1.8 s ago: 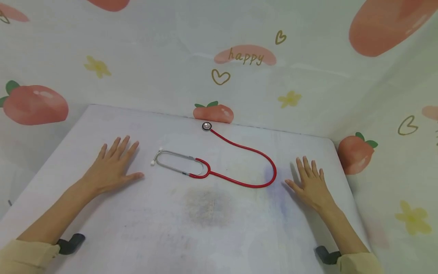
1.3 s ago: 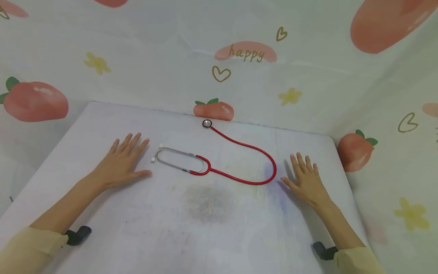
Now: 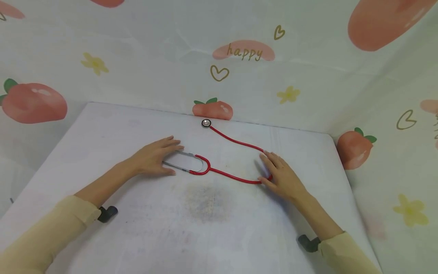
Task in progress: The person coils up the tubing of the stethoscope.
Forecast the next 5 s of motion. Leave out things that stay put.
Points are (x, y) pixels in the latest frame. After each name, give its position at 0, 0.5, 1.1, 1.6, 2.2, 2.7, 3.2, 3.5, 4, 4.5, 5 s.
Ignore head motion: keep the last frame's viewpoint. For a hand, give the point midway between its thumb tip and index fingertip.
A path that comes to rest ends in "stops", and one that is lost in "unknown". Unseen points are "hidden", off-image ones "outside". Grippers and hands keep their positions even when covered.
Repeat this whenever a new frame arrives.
red stethoscope: (213, 167) (213, 167) (213, 167) (214, 166) (214, 163) (212, 160) (214, 156) (216, 157) (219, 157) (222, 159) (223, 159)
left hand: (175, 162) (179, 162) (180, 162) (180, 160) (179, 158) (175, 154) (176, 151) (179, 153) (185, 155) (192, 159) (197, 162)
right hand: (258, 168) (249, 173) (237, 178) (236, 180) (234, 178) (234, 178) (238, 176) (243, 170) (244, 160) (239, 152) (229, 145)

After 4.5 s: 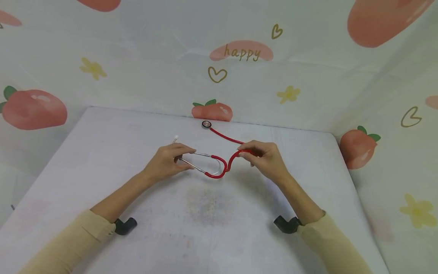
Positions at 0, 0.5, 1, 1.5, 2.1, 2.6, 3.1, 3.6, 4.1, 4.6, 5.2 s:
red stethoscope: (222, 161) (223, 161) (220, 160) (217, 162) (215, 164) (213, 163) (213, 153) (212, 150) (211, 145) (206, 138) (209, 142)
left hand: (191, 162) (197, 165) (201, 166) (203, 166) (205, 168) (202, 168) (195, 157) (191, 154) (190, 150) (184, 139) (186, 136)
right hand: (238, 153) (228, 147) (220, 148) (212, 151) (208, 154) (212, 149) (225, 140) (236, 140) (242, 145) (237, 153) (230, 167)

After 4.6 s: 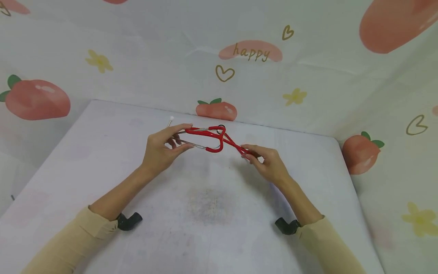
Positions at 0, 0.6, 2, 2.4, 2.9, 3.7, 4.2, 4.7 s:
red stethoscope: (211, 137) (214, 141) (215, 148) (217, 151) (220, 154) (223, 157) (221, 158) (219, 154)
left hand: (189, 137) (192, 134) (203, 147) (204, 152) (207, 156) (213, 162) (213, 163) (210, 160)
right hand: (242, 153) (234, 167) (228, 162) (228, 154) (229, 144) (227, 133) (221, 135) (226, 134)

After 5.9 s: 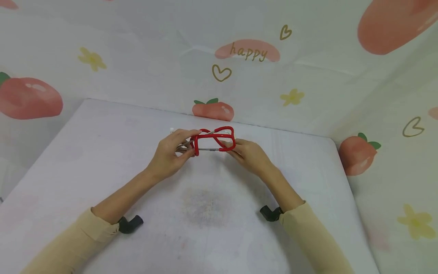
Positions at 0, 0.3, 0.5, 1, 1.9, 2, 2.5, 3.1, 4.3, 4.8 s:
red stethoscope: (209, 140) (211, 138) (211, 138) (204, 127) (204, 128) (205, 129) (209, 137) (215, 148) (217, 157) (216, 159)
left hand: (195, 144) (197, 141) (198, 140) (187, 130) (186, 126) (187, 127) (197, 136) (204, 148) (209, 160) (208, 160)
right hand: (224, 151) (221, 156) (217, 159) (222, 155) (225, 168) (224, 170) (219, 174) (216, 167) (220, 149) (222, 147)

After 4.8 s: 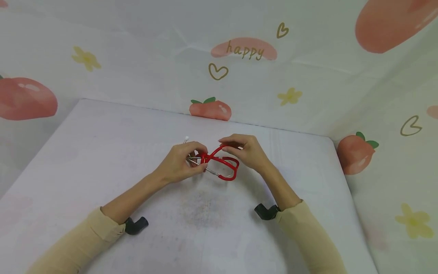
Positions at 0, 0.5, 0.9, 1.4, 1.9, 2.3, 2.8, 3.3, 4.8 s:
red stethoscope: (213, 159) (215, 159) (214, 157) (212, 150) (213, 146) (210, 145) (205, 138) stops
left hand: (205, 161) (206, 162) (206, 161) (203, 150) (204, 143) (204, 146) (197, 139) (198, 138) (199, 141)
right hand: (219, 147) (220, 145) (218, 144) (219, 149) (221, 150) (223, 151) (220, 153) (217, 159) (212, 166)

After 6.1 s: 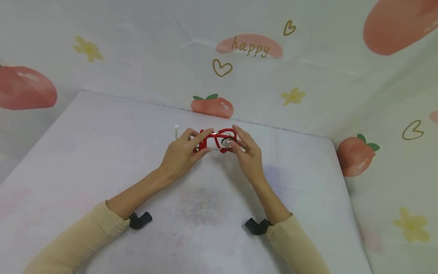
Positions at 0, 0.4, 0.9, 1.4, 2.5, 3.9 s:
red stethoscope: (214, 139) (214, 140) (214, 140) (212, 140) (216, 142) (218, 150)
right hand: (228, 135) (227, 134) (227, 133) (225, 133) (227, 136) (233, 153)

